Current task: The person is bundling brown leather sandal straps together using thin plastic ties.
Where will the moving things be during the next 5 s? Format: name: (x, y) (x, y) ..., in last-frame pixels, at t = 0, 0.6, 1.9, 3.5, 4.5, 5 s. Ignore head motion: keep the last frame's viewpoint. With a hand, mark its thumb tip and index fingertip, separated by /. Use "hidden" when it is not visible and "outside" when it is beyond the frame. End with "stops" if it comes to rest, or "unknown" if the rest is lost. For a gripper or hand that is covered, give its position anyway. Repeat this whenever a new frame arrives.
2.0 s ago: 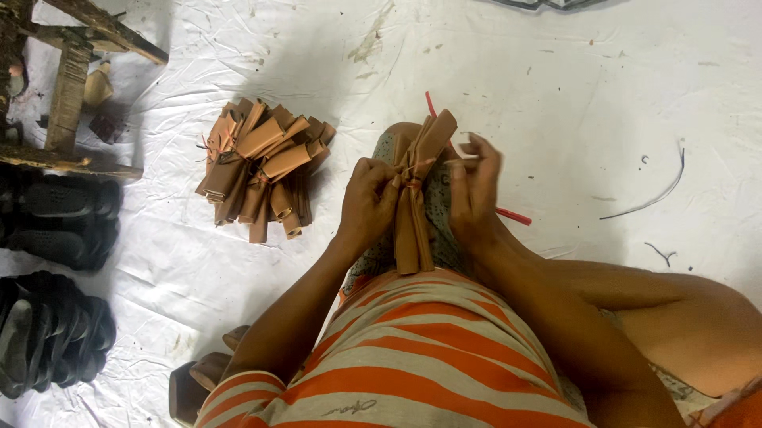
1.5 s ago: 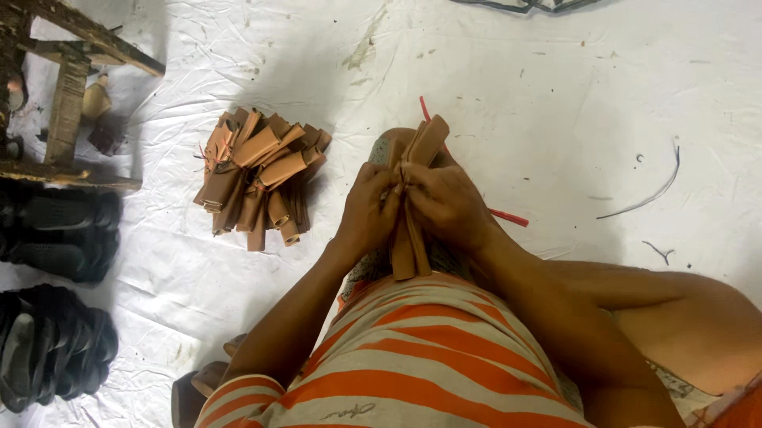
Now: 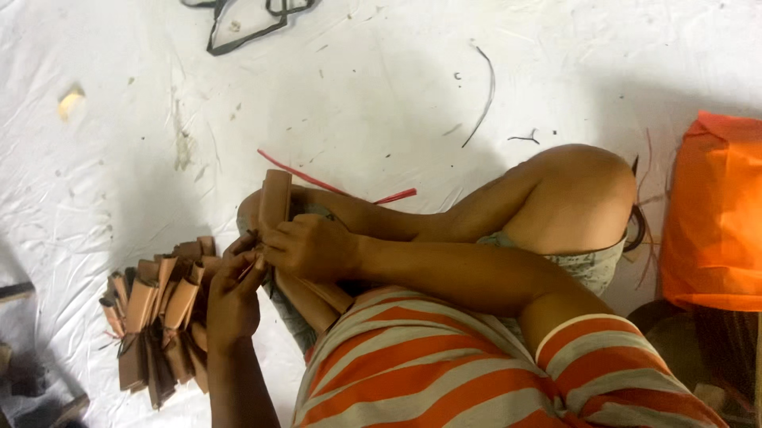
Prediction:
bundle of brown leather straps: (281, 246) (262, 249) (275, 260) hidden (285, 258) (287, 260)
left hand: (266, 254)/(270, 263) (236, 251)/(240, 254) (256, 263)/(246, 266) (281, 297)/(291, 275) (286, 263)/(290, 261) (293, 265)/(294, 256)
right hand: (269, 253)/(277, 256) (273, 247)/(280, 254) (301, 262)/(292, 265) (245, 317)/(244, 319) (291, 260)/(294, 260) (296, 252)/(299, 252)

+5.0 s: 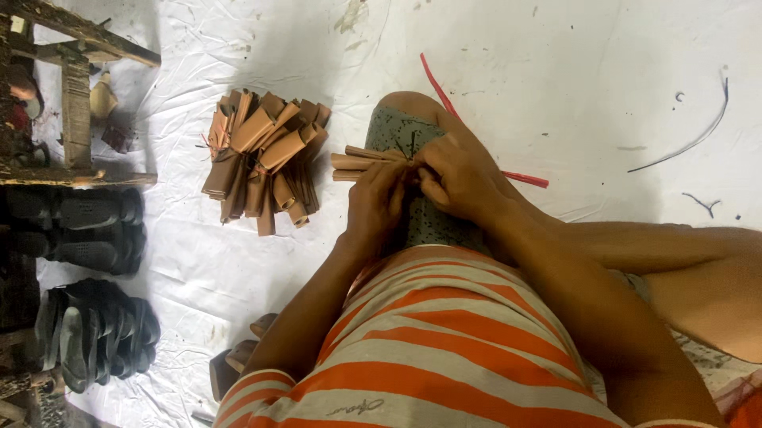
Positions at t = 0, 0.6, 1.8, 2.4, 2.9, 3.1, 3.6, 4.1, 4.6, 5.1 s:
bundle of brown leather straps: (405, 169) (403, 167) (406, 175) (404, 172) (404, 170) (402, 181) (401, 178) (399, 189) (397, 196) (328, 169)
left hand: (404, 177)/(410, 170) (406, 172)/(405, 174) (405, 173)/(411, 173) (399, 170)/(402, 170) (402, 194)/(382, 159) (402, 196)/(385, 154) (399, 199)/(371, 163) (407, 221)/(367, 189) (401, 217)/(386, 178) (336, 185)/(332, 181)
right hand: (420, 167)/(421, 169) (413, 174)/(419, 176) (415, 165)/(418, 169) (420, 161)/(421, 162) (412, 188)/(426, 149) (419, 189)/(411, 162) (412, 191)/(414, 146) (406, 210)/(398, 149) (399, 211)/(394, 168) (526, 162)/(532, 141)

